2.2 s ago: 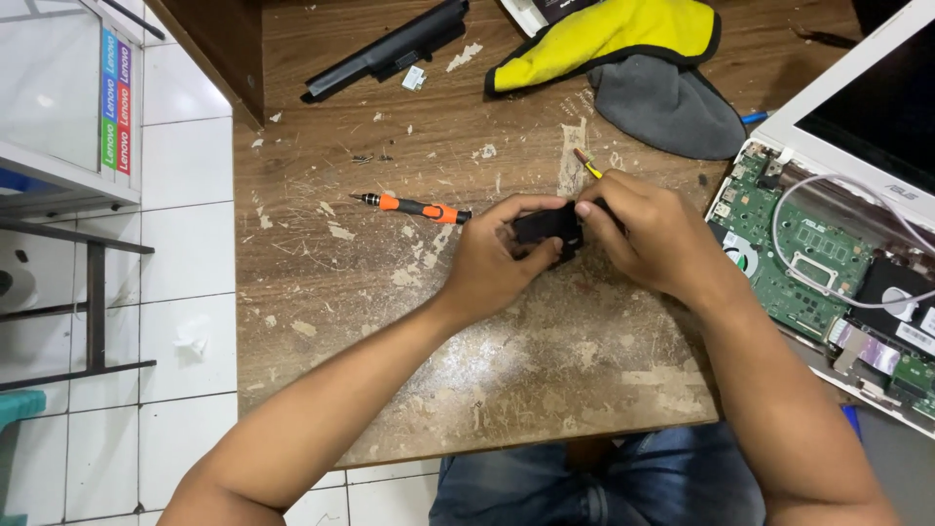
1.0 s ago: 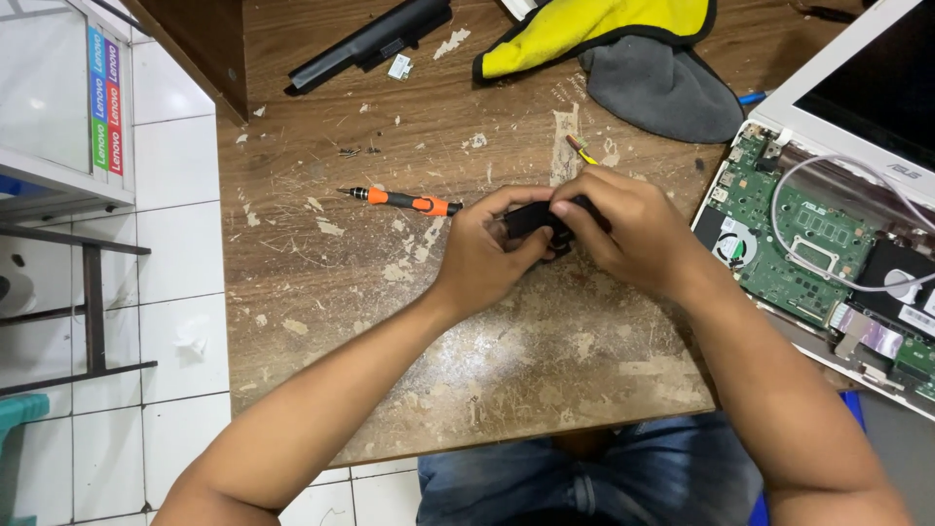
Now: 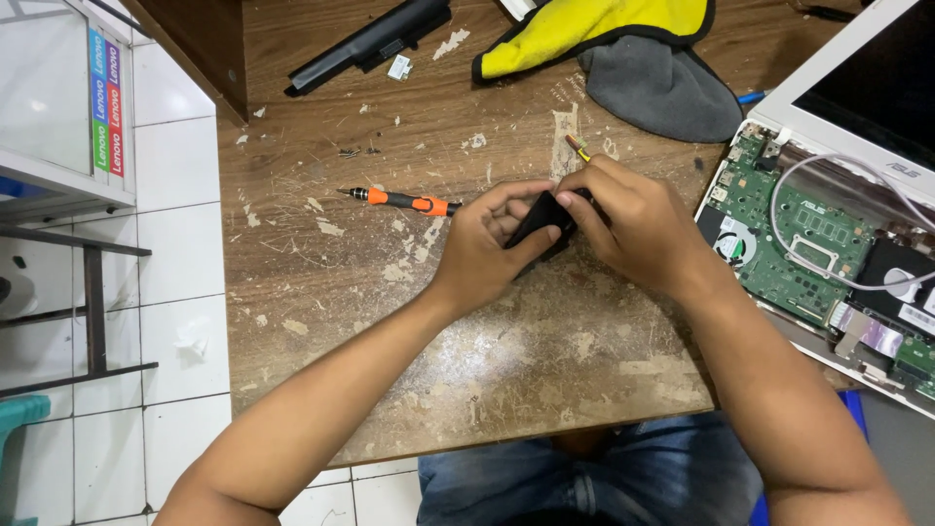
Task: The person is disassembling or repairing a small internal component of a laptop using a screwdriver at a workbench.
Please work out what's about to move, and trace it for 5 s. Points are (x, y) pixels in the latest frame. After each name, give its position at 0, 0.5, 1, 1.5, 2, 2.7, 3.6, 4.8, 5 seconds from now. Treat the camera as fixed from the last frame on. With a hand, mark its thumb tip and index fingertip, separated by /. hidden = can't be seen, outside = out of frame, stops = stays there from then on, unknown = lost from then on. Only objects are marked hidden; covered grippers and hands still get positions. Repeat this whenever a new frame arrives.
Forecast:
left hand: (556, 232)/(550, 182) (546, 226)/(548, 190) (549, 220)/(543, 190) (539, 210)/(532, 183) stops
right hand: (563, 196)/(557, 193) (561, 196)/(558, 194) (558, 205)/(555, 205) (552, 219)/(553, 221) (554, 223)/(552, 225) (560, 211)/(555, 212) (555, 207)/(550, 209) stops

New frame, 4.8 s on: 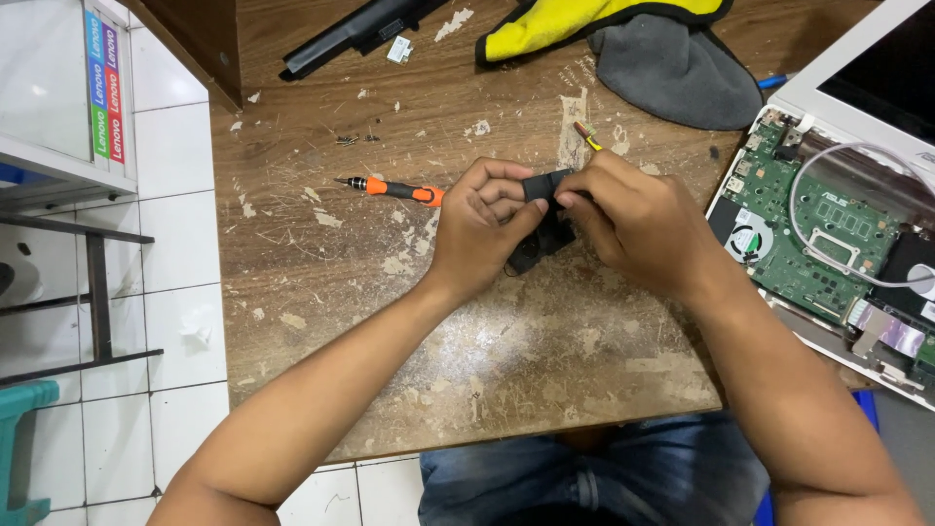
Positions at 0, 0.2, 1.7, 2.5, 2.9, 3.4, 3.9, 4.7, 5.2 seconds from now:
small black pry tool: hidden hidden hidden (603, 202) (615, 192) (621, 182) (610, 179) (617, 190) (611, 183)
left hand: (545, 205)/(533, 176) (546, 205)/(533, 175) (547, 204)/(532, 175) (555, 223)/(549, 187) (549, 224)/(547, 188) (550, 222)/(554, 189) (560, 212)/(560, 179) (558, 212)/(547, 187) (571, 228)/(562, 203)
right hand: (564, 195)/(560, 197) (563, 195)/(560, 196) (565, 194)/(561, 198) (567, 189)/(561, 189) (577, 179)/(574, 191) (589, 167)/(587, 189) (581, 173)/(569, 186) (580, 180)/(577, 206) (584, 169)/(572, 183)

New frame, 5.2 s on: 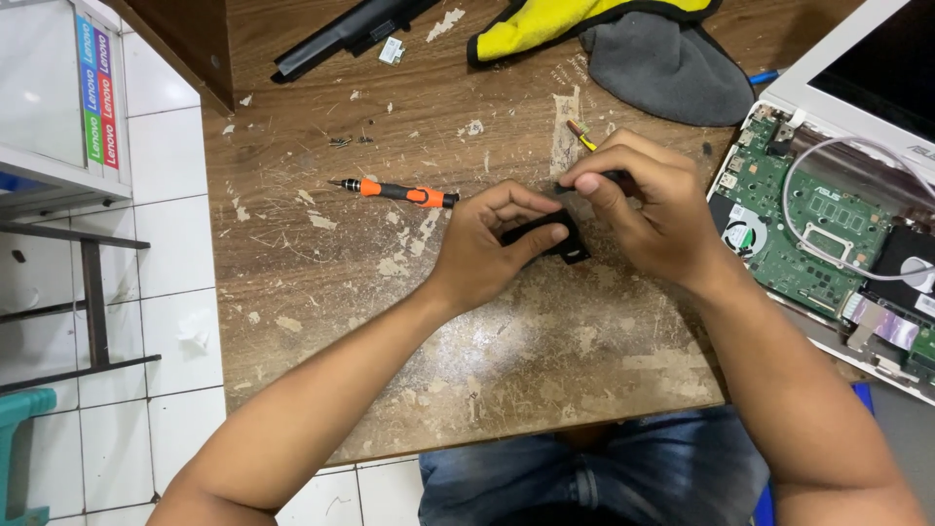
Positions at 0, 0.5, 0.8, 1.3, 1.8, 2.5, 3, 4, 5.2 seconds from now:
black plastic laptop component: (545, 235) (539, 229) (542, 232) (540, 227) (543, 229) (537, 228) (534, 225) stops
small black pry tool: (603, 180) (607, 193) (606, 186) (610, 193) (611, 186) (608, 194) (621, 185) (609, 188) (592, 195)
left hand: (564, 226)/(555, 201) (553, 211)/(543, 189) (560, 217)/(550, 192) (553, 210)/(546, 187) (556, 214)/(549, 188) (548, 207)/(540, 184) (546, 200)/(536, 179) (546, 200)/(534, 182) (549, 203)/(539, 189)
right hand: (576, 167)/(564, 181) (572, 188)/(571, 215) (568, 173)/(557, 187) (574, 183)/(576, 214) (571, 175)/(560, 188) (569, 186)/(571, 205) (578, 178)/(585, 202) (571, 187)/(576, 211) (560, 205)/(557, 204)

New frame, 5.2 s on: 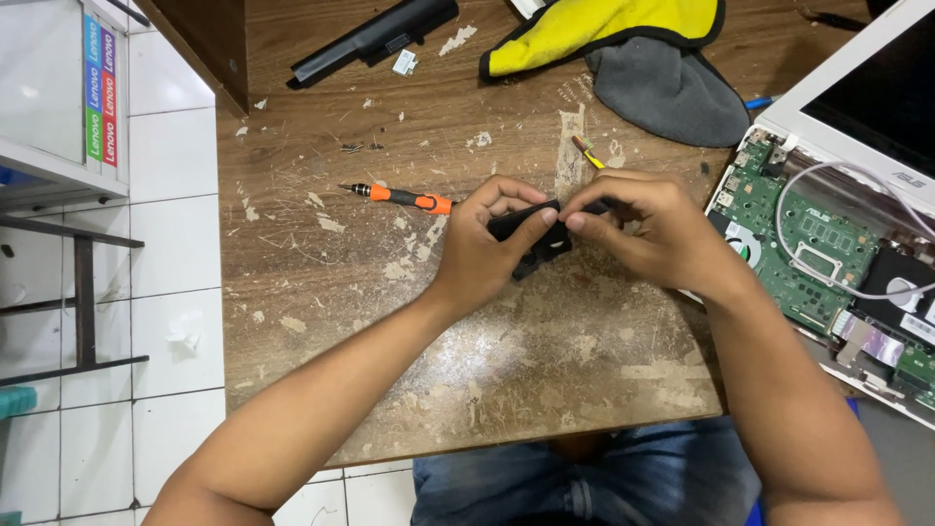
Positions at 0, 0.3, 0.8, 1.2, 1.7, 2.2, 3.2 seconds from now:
black plastic laptop component: (532, 234) (533, 234) (540, 226) (542, 221) (557, 218) (566, 228) (561, 228)
small black pry tool: (596, 207) (597, 202) (593, 205) (596, 207) (623, 185) (617, 195) (591, 219)
left hand: (554, 214)/(544, 201) (549, 213)/(547, 203) (530, 224)/(546, 182) (531, 225)/(542, 170) (557, 244)/(567, 170) (558, 273)/(563, 194) (565, 259)/(569, 178)
right hand: (565, 216)/(562, 215) (570, 211)/(560, 214) (562, 201)/(551, 195) (560, 202)/(550, 201) (591, 176)/(575, 176) (582, 186)/(569, 190) (562, 216)/(548, 222)

